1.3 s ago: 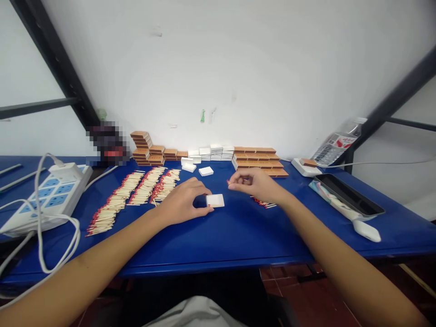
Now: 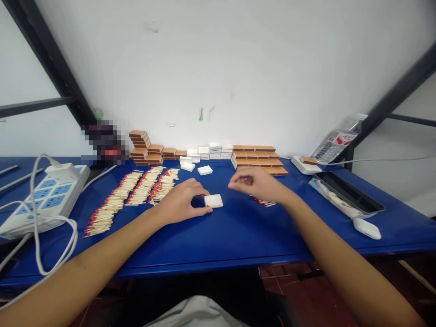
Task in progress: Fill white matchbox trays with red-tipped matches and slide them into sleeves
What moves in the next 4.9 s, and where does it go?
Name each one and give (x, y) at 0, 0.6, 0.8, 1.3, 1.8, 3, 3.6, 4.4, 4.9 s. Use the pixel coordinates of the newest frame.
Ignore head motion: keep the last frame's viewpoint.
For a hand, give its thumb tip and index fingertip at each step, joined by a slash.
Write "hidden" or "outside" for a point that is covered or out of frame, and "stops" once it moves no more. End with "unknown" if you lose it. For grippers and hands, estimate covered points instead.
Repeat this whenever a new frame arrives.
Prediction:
red-tipped match: hidden hidden hidden hidden (271, 178) (267, 177) (225, 185) (214, 202) hidden
right hand: (231, 185)/(233, 188) (264, 182)/(268, 183) (263, 181)/(266, 182) (262, 182)/(268, 182) (263, 181)/(272, 181) (262, 179)/(267, 179) (229, 185)/(233, 187) (224, 190)/(226, 193) (263, 184)/(269, 184)

